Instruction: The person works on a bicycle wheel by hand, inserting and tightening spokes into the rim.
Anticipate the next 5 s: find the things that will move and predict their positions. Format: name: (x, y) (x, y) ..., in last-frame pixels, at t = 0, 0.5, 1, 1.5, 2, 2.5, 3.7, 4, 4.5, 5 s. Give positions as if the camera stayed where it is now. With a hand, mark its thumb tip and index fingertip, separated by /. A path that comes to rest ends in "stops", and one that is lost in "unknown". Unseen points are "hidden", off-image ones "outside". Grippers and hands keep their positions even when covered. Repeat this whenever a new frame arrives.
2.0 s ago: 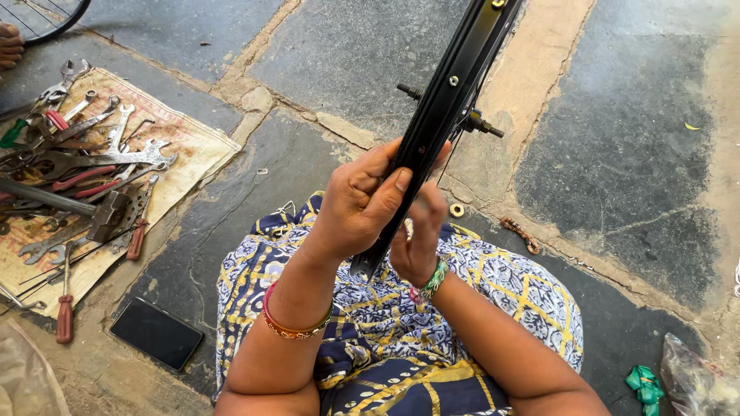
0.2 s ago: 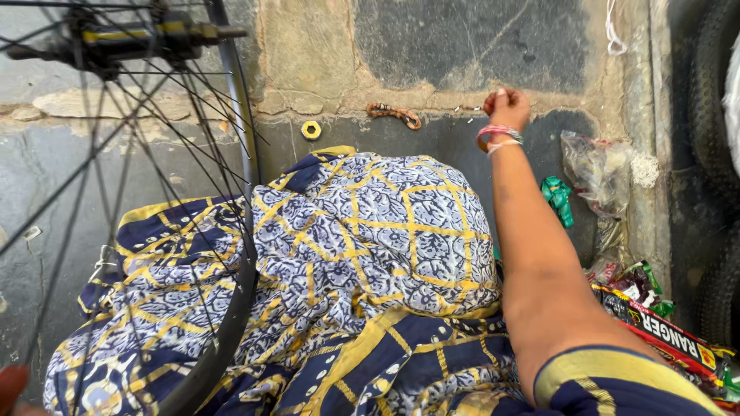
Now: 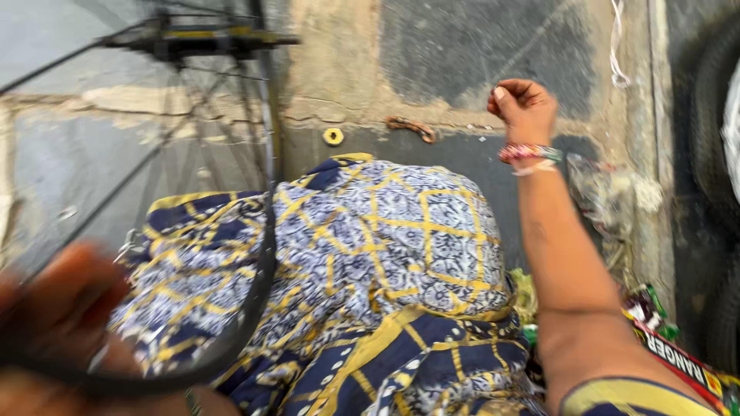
black spoked bicycle wheel: hidden (237, 154) (199, 171) (237, 168) (251, 153) (236, 150) (233, 143) (238, 136) (206, 139) (185, 151)
small silver spoke nipple: (498, 92) (185, 400) hidden hidden hidden hidden hidden hidden hidden hidden
right hand: (502, 95)/(504, 89) (272, 394)/(196, 409) (174, 362)/(38, 336) (148, 404)/(90, 382) (147, 403)/(112, 363) (149, 392)/(147, 368) (272, 258)/(244, 228) (258, 247)/(243, 240) (236, 270)/(207, 251) (182, 278)/(217, 266)

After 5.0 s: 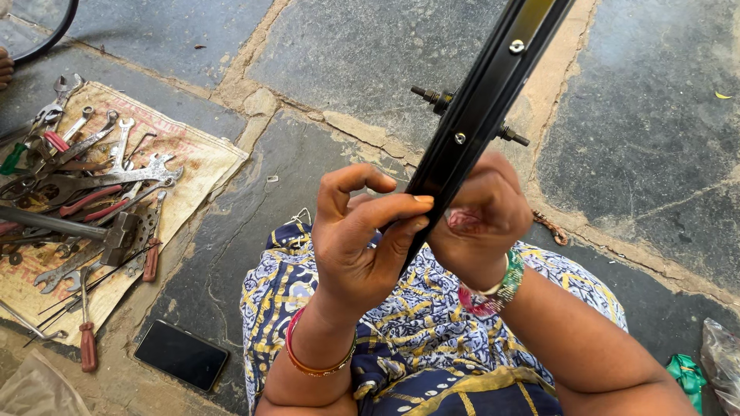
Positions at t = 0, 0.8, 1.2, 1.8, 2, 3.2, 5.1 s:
black spoked bicycle wheel: (471, 118) (470, 120) (471, 120) (469, 115) (472, 109) (480, 104) (412, 92)
left hand: (419, 214)/(420, 197) (390, 214)/(365, 193) (345, 195)/(336, 155) (385, 220)/(393, 189) (387, 200)/(397, 175) (410, 185)/(416, 161) (322, 191)/(319, 167)
right hand: (411, 197)/(438, 196) (416, 199)/(442, 176) (421, 185)/(418, 174) (463, 108)/(483, 127) (473, 95)/(494, 113) (435, 168)/(433, 162) (570, 198)/(575, 200)

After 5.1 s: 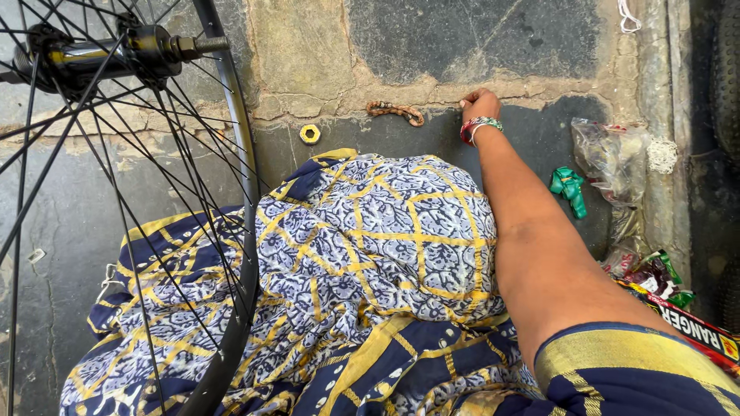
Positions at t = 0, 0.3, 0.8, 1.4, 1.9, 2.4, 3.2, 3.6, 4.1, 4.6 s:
black spoked bicycle wheel: (121, 127) (111, 158) (19, 261) (78, 265) (96, 244) (27, 269) (74, 266) (114, 236) (93, 251) (107, 194)
small silver spoke nipple: hidden (520, 90) outside hidden hidden hidden hidden hidden hidden hidden
left hand: (9, 401)/(4, 346) outside/(25, 356) (129, 398)/(132, 346) (187, 385)/(192, 377) (211, 371)/(164, 324) (165, 380)/(138, 345) (192, 384)/(172, 352) (213, 364)/(184, 327) (199, 384)/(168, 342) (192, 365)/(183, 325)
right hand: (462, 101)/(468, 100) (519, 80)/(523, 77) outside outside outside outside outside outside outside outside

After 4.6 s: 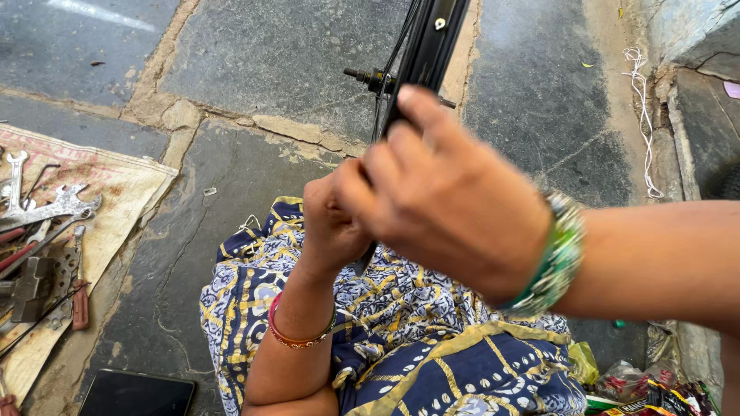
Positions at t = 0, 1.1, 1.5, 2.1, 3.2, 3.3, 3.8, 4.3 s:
black spoked bicycle wheel: (414, 75) (346, 160) (342, 105) (334, 98) (392, 80) (387, 77) (393, 80) (414, 84)
round yellow spoke key: (414, 169) (414, 169) (414, 169) (397, 171) (349, 133) (340, 132) (344, 158) hidden
left hand: (385, 191)/(379, 174) (350, 173)/(334, 147) (294, 160)/(263, 124) (287, 156)/(225, 131) (345, 170)/(329, 139) (342, 170)/(324, 137) (347, 172)/(327, 139) (361, 171)/(351, 133)
right hand: (379, 190)/(380, 157) (325, 88)/(354, 81) unknown

